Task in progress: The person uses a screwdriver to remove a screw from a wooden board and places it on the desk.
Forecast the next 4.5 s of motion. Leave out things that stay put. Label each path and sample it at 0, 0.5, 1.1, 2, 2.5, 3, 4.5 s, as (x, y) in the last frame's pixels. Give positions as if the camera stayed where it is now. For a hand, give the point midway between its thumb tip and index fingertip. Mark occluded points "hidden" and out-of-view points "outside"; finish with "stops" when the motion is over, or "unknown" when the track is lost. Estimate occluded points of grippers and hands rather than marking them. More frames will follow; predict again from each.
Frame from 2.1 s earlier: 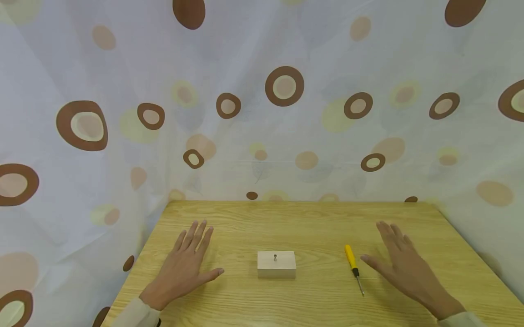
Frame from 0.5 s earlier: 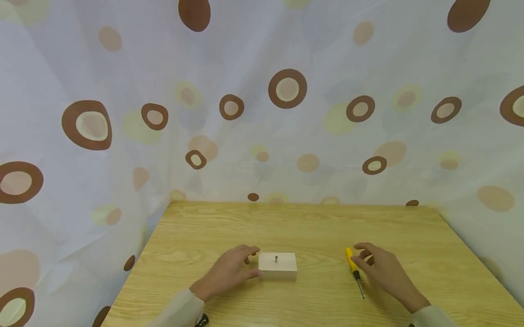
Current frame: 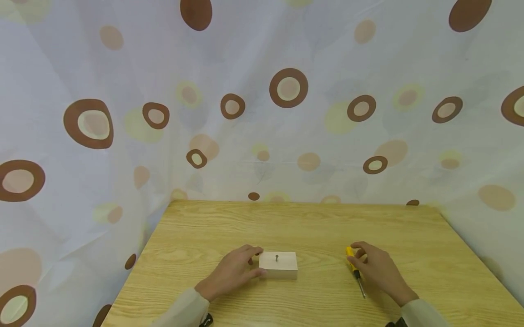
yellow-handled screwdriver: (355, 269) (354, 268) (355, 268) (349, 257) (344, 252) (335, 246) (303, 234)
right hand: (351, 249) (348, 244) (347, 246) (342, 233) (338, 227) (331, 222) (305, 213)

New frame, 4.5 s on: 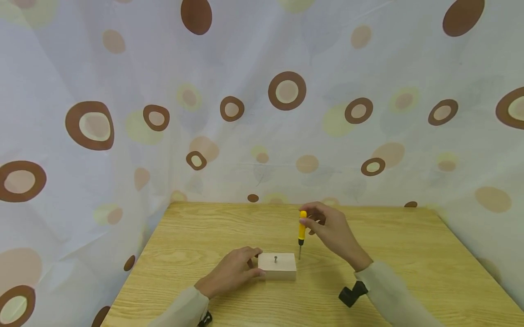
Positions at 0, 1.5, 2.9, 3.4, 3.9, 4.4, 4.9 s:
yellow-handled screwdriver: (301, 234) (277, 236) stops
right hand: (304, 214) (279, 219) (280, 226) stops

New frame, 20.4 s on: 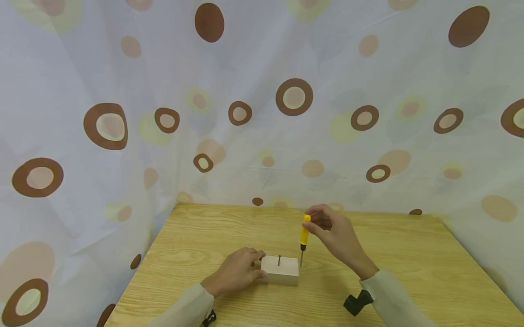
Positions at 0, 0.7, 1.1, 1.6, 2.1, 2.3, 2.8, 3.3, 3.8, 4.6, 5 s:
yellow-handled screwdriver: (305, 238) (323, 248) (332, 254) (341, 263) (347, 272) (348, 274) (350, 278) (351, 281) stops
left hand: (273, 261) (272, 262) (273, 261) (273, 262) (273, 262) (273, 262) (272, 262) (273, 260) (283, 250) (289, 255) (289, 256)
right hand: (309, 218) (325, 224) (333, 229) (341, 238) (345, 245) (346, 247) (348, 252) (348, 255) stops

